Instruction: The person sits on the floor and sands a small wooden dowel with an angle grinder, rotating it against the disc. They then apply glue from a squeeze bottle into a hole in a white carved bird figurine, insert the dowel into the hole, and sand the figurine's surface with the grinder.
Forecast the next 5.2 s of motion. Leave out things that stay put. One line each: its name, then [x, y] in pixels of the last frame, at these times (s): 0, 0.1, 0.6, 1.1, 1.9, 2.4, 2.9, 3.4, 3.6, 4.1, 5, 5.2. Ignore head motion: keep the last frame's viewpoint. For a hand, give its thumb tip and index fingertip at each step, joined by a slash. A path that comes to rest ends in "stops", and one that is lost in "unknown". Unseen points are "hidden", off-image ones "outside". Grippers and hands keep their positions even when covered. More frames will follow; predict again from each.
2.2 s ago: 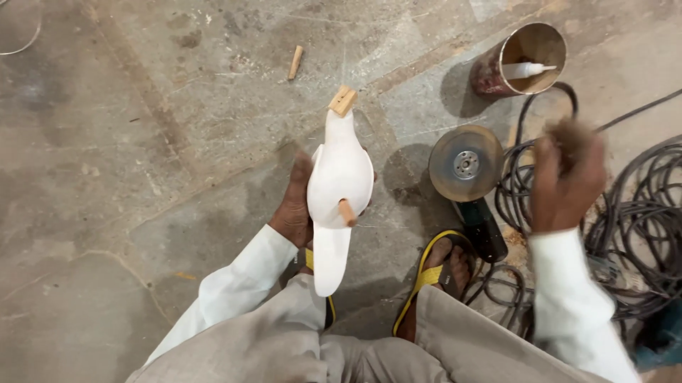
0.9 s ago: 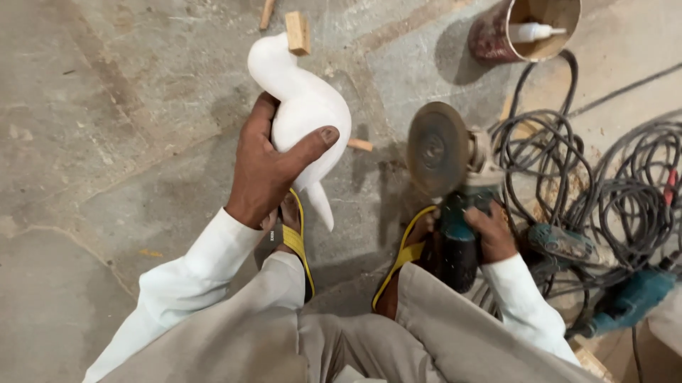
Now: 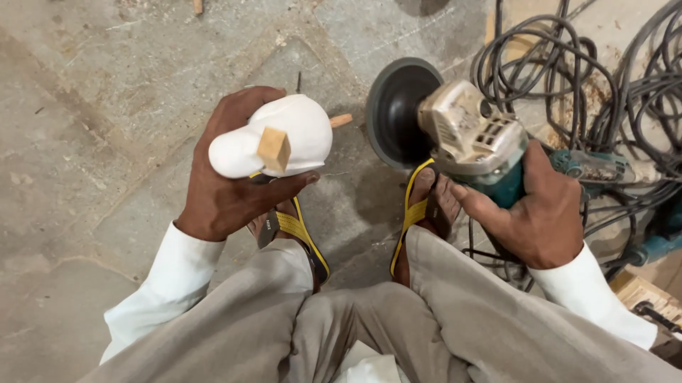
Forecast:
white carved bird figurine: [280, 136] [286, 143] [293, 146] [292, 142] [290, 134] [286, 129] [290, 130] [289, 122] [286, 121] [285, 119] [281, 122] [280, 123]
teal angle grinder with sanding disc: [474, 147] [468, 146] [442, 150] [453, 147] [442, 148] [455, 145] [446, 150] [437, 150] [438, 151] [428, 150] [429, 153] [436, 151]
left hand: [312, 182]/[279, 98] [313, 185]/[286, 104] [321, 181]/[294, 104] [322, 182]/[293, 104] [323, 174]/[288, 103] [320, 172]/[285, 104] [322, 172]/[287, 99] [320, 164]/[292, 110] [320, 162]/[289, 108] [317, 155]/[290, 106] [311, 142]/[278, 100] [308, 139]/[277, 100]
right hand: [458, 188]/[502, 133] [452, 192]/[497, 132] [427, 197]/[479, 162] [435, 194]/[485, 158] [427, 194]/[475, 162] [438, 185]/[475, 143] [430, 191]/[476, 162] [422, 195]/[467, 164] [425, 195]/[468, 166] [416, 196]/[459, 165] [418, 195]/[460, 165] [423, 190]/[464, 158]

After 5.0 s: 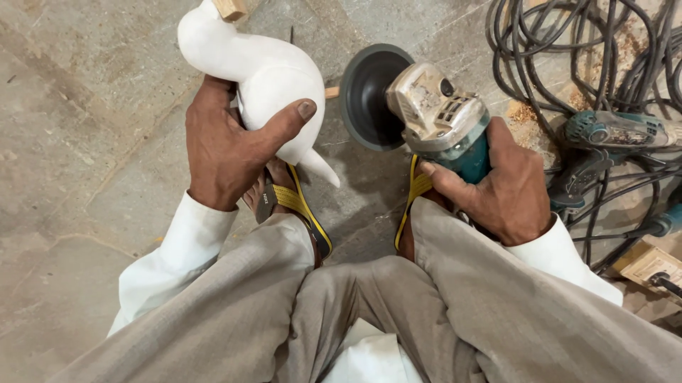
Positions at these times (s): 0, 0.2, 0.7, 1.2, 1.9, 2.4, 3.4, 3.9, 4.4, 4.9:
white carved bird figurine: [273, 87] [272, 89] [271, 90] [269, 94] [251, 197] [246, 193] [261, 201] [270, 154] [277, 186] [278, 187]
teal angle grinder with sanding disc: [441, 120] [449, 117] [444, 121] [434, 122] [488, 128] [487, 124] [500, 131] [514, 134] [481, 151] [429, 162]
left hand: [307, 109]/[269, 61] [304, 105]/[268, 62] [297, 97]/[270, 72] [288, 91]/[270, 76] [251, 204]/[231, 178] [254, 192]/[189, 179] [259, 229]/[267, 166] [281, 225]/[267, 132] [263, 236]/[297, 164] [268, 203]/[307, 178]
right hand: [428, 168]/[474, 133] [434, 162]/[479, 126] [428, 168]/[475, 127] [420, 172]/[470, 135] [477, 162]/[491, 132] [475, 160]/[488, 131] [497, 170]/[494, 146] [517, 172]/[486, 140] [471, 187]/[479, 150] [426, 209]/[465, 160]

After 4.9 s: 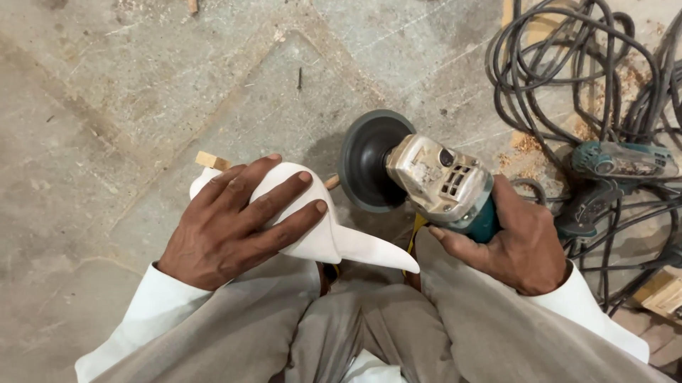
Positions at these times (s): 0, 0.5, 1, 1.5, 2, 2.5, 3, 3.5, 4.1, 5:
white carved bird figurine: [295, 213] [296, 214] [299, 214] [300, 213] [297, 210] [298, 213] [297, 211] [302, 214] [304, 213] [299, 177]
teal angle grinder with sanding disc: [442, 187] [431, 190] [437, 187] [449, 181] [441, 187] [432, 195] [448, 186] [449, 182] [434, 196] [456, 174]
left hand: [286, 227]/[322, 207] [285, 227]/[321, 207] [290, 229]/[324, 205] [297, 231]/[324, 204] [298, 243]/[317, 198] [299, 247]/[315, 198] [292, 226]/[333, 212] [297, 229]/[331, 209] [303, 250]/[316, 192] [296, 222]/[271, 145]
right hand: [439, 234]/[479, 186] [431, 234]/[469, 188] [435, 233]/[466, 179] [443, 227]/[481, 181] [438, 232]/[475, 186] [432, 241]/[468, 194] [442, 234]/[477, 185] [442, 229]/[479, 183] [432, 239]/[469, 194] [447, 219]/[485, 175]

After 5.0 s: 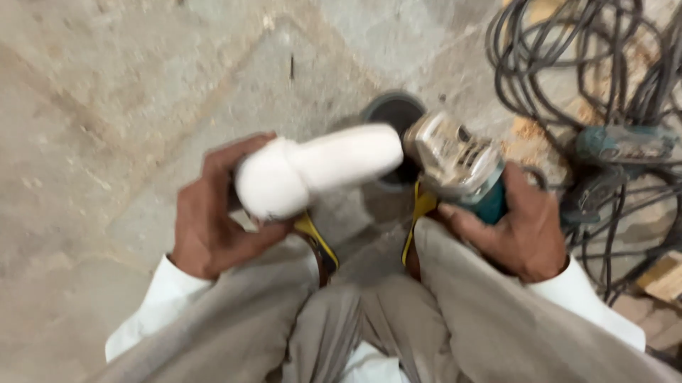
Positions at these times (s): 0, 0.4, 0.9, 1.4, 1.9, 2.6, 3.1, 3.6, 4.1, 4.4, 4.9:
white carved bird figurine: [293, 172] [290, 159] [296, 161] [293, 160] [296, 162] [292, 156] [280, 148] [280, 144] [280, 147] [277, 147] [275, 150]
teal angle grinder with sanding disc: [456, 165] [447, 154] [440, 158] [430, 163] [438, 160] [427, 161] [439, 158] [431, 160] [419, 160] [435, 160] [417, 160]
left hand: [292, 218]/[263, 140] [290, 200]/[257, 135] [295, 202]/[269, 131] [290, 200]/[264, 138] [296, 197]/[268, 139] [298, 198]/[267, 137] [298, 191]/[261, 127] [297, 181]/[260, 129] [299, 179]/[263, 133] [294, 174]/[262, 137] [291, 173]/[263, 133]
right hand: [447, 211]/[486, 165] [436, 203]/[477, 157] [433, 205]/[469, 159] [422, 208]/[453, 159] [429, 206]/[465, 166] [422, 209]/[459, 167] [433, 207]/[471, 168] [427, 210]/[465, 171] [417, 210]/[456, 171] [429, 205]/[472, 178] [415, 211]/[457, 175]

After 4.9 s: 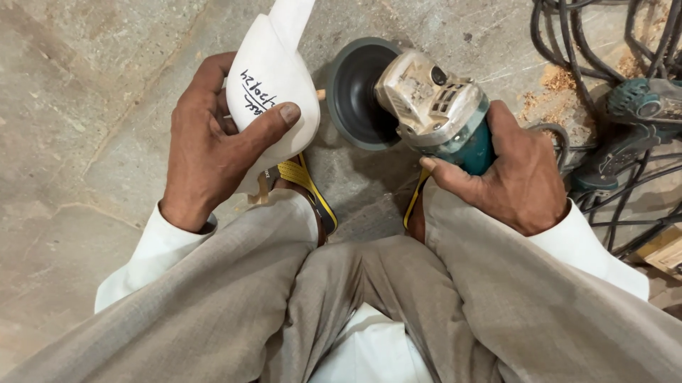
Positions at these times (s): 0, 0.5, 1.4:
left hand: [292, 114]/[258, 63] [290, 108]/[266, 79] [303, 130]/[260, 54]

